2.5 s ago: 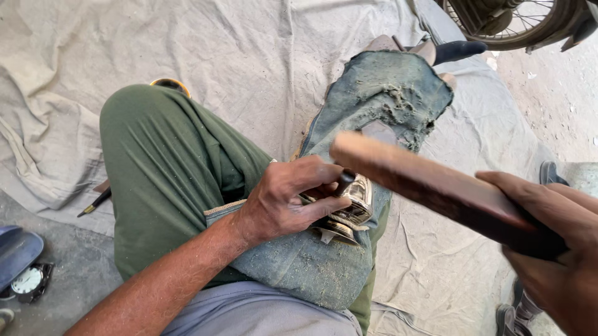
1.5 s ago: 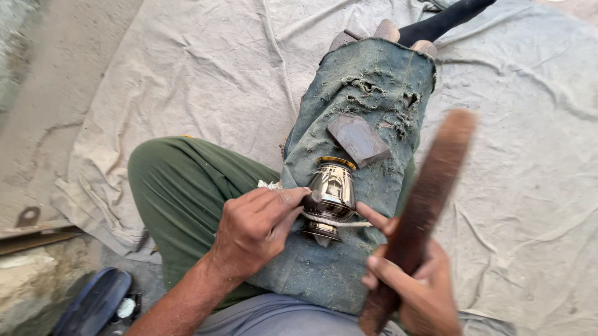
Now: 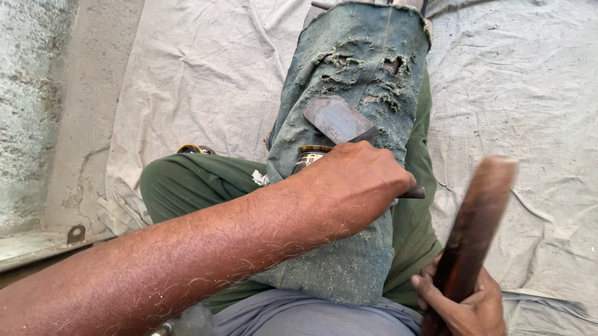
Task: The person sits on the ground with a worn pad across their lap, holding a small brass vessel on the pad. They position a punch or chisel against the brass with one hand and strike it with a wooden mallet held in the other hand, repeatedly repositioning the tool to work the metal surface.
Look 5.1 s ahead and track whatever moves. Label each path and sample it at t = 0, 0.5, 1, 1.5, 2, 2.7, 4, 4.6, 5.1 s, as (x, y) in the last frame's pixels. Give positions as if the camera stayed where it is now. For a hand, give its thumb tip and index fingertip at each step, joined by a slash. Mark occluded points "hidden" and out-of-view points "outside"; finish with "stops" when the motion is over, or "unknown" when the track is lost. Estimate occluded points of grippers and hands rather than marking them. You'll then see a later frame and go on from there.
wooden mallet stick: (467, 247) (458, 243) (502, 271) (453, 247) (472, 242) (481, 229) (566, 248) (485, 206) (571, 219)
dark metal chisel: (409, 192) (408, 199) (396, 191) (404, 194) (399, 200) (396, 183) (377, 172) (387, 186) (366, 201)
left hand: (384, 190)/(414, 190) (376, 197)/(395, 189) (384, 197)/(398, 194) (385, 192)/(406, 188) (373, 186)/(406, 184) (371, 182)/(392, 177) (357, 192)/(386, 157) (352, 179)/(384, 175) (338, 209)/(360, 189)
right hand: (416, 281)/(428, 267) (435, 289)/(448, 272) (434, 290)/(451, 285) (423, 284)/(438, 268) (437, 278)/(453, 263) (433, 265)/(451, 246) (492, 267)/(528, 244) (467, 270)/(488, 248) (513, 290)/(544, 273)

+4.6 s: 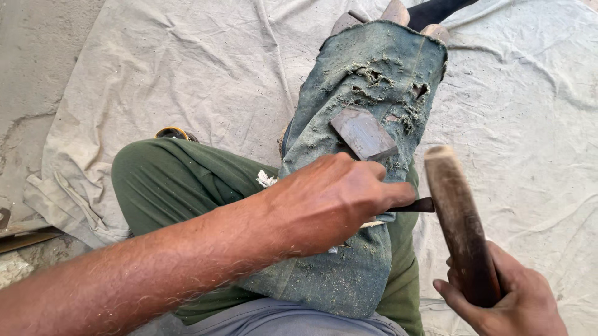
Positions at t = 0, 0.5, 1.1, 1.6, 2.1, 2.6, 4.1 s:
wooden mallet stick: (462, 229) (526, 245) (552, 210) (501, 231) (580, 219) (496, 216) (491, 159)
dark metal chisel: (411, 206) (396, 220) (396, 198) (379, 202) (377, 182) (371, 188) (327, 181)
left hand: (377, 196)/(406, 195) (363, 225)/(391, 208) (369, 219)/(408, 193) (359, 222)/(377, 192) (362, 209)/(387, 165) (354, 210)/(373, 179) (328, 206)/(329, 170)
right hand: (443, 285)/(461, 266) (477, 303)/(501, 289) (454, 272)/(477, 253) (484, 278)/(502, 258) (488, 263)/(528, 224) (504, 248)/(518, 203) (499, 231)/(492, 169)

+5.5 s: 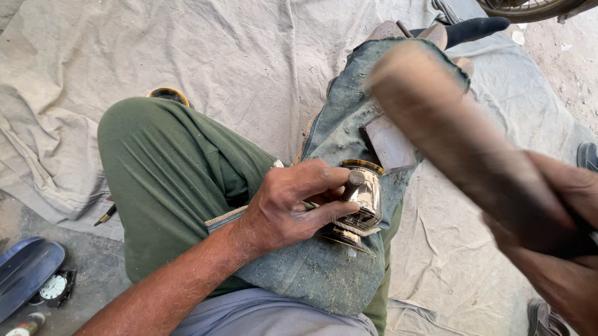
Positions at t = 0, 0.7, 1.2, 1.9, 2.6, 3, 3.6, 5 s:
wooden mallet stick: (477, 159) (433, 201) (436, 234) (448, 255) (410, 260) (444, 266) (476, 277) (468, 258)
dark metal chisel: (352, 182) (339, 201) (339, 210) (428, 219) (434, 232) (439, 242) (438, 228) (425, 212)
small shiny brass vessel: (358, 201) (358, 201) (377, 212) (379, 227) (383, 248) stops
left hand: (352, 211)/(351, 182) (347, 210)/(347, 193) (321, 211)/(337, 195) (414, 238)/(439, 212) (413, 229)/(428, 224) (411, 229)/(438, 227) (417, 223)/(449, 219) (399, 228)/(439, 204)
right hand: (489, 220)/(488, 165) (411, 261)/(425, 216) (385, 261)/(391, 232) (408, 286)/(433, 259) (387, 292)/(399, 277) (396, 296)/(409, 283) (406, 299)/(434, 280) (413, 286)/(434, 268)

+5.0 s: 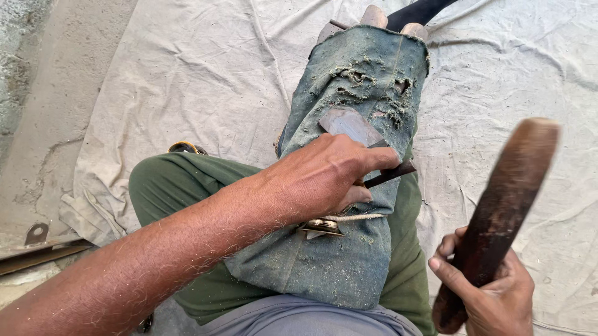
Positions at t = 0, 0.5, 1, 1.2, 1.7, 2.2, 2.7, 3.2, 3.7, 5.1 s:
wooden mallet stick: (497, 219) (455, 200) (523, 211) (555, 224) (488, 163) (561, 170) (561, 177) (549, 139) (593, 202) (504, 150)
dark metal chisel: (387, 175) (391, 193) (378, 194) (367, 177) (374, 177) (359, 191) (368, 173) (346, 176) (339, 159) (334, 163)
left hand: (366, 198)/(397, 163) (364, 193)/(391, 182) (356, 215)/(375, 186) (361, 199)/(377, 172) (357, 201)/(382, 165) (344, 211)/(360, 179) (350, 196)/(376, 158) (338, 200)/(349, 163) (334, 191)/(343, 148) (325, 191)/(338, 149)
right hand: (440, 265)/(462, 240) (451, 249)/(462, 223) (469, 252)/(484, 228) (483, 251)/(507, 231) (452, 211)/(469, 182) (495, 236)/(508, 209) (484, 218)/(506, 185) (490, 206)/(499, 179) (512, 203)/(547, 163) (527, 206)/(539, 163)

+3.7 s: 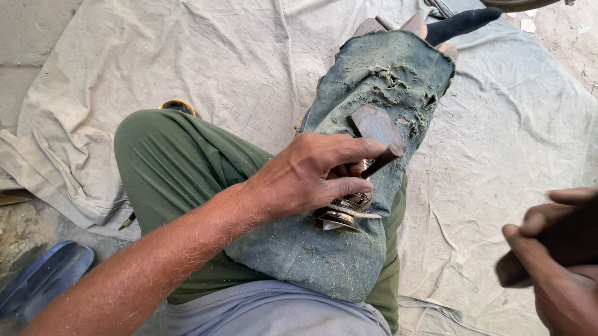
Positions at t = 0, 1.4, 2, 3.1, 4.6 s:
wooden mallet stick: (565, 238) (506, 183) (496, 163) (448, 211) (429, 236)
dark metal chisel: (378, 162) (375, 165) (356, 166) (332, 184) (405, 193)
left hand: (366, 191)/(385, 153) (359, 191)/(383, 153) (351, 192)/(358, 155) (319, 194)/(330, 171) (394, 213)/(410, 191)
right hand: (501, 228)/(535, 201) (514, 233)/(533, 200) (515, 218)/(521, 190) (384, 253)/(391, 225) (398, 275)/(416, 242)

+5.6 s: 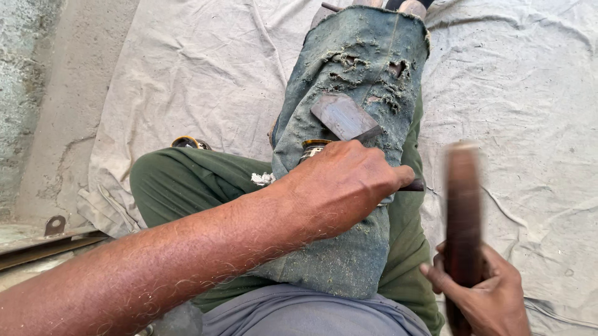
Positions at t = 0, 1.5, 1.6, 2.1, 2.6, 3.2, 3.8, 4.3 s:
wooden mallet stick: (462, 233) (480, 220) (484, 223) (518, 226) (476, 203) (473, 218) (496, 155) (573, 168)
dark metal chisel: (408, 186) (397, 183) (394, 184) (384, 178) (385, 173) (369, 183) (369, 168) (349, 180)
left hand: (377, 183)/(402, 175) (360, 182)/(392, 170) (356, 173)/(387, 169) (363, 183)/(379, 172) (363, 182)/(387, 161) (350, 197)/(362, 174) (350, 191)/(373, 156) (337, 198)/(346, 171)
right hand: (429, 268)/(443, 252) (434, 271)/(451, 255) (444, 266)/(461, 251) (453, 266)/(471, 259) (436, 245)/(456, 224) (472, 272)/(491, 254) (435, 215)/(456, 203) (477, 249)/(499, 228)

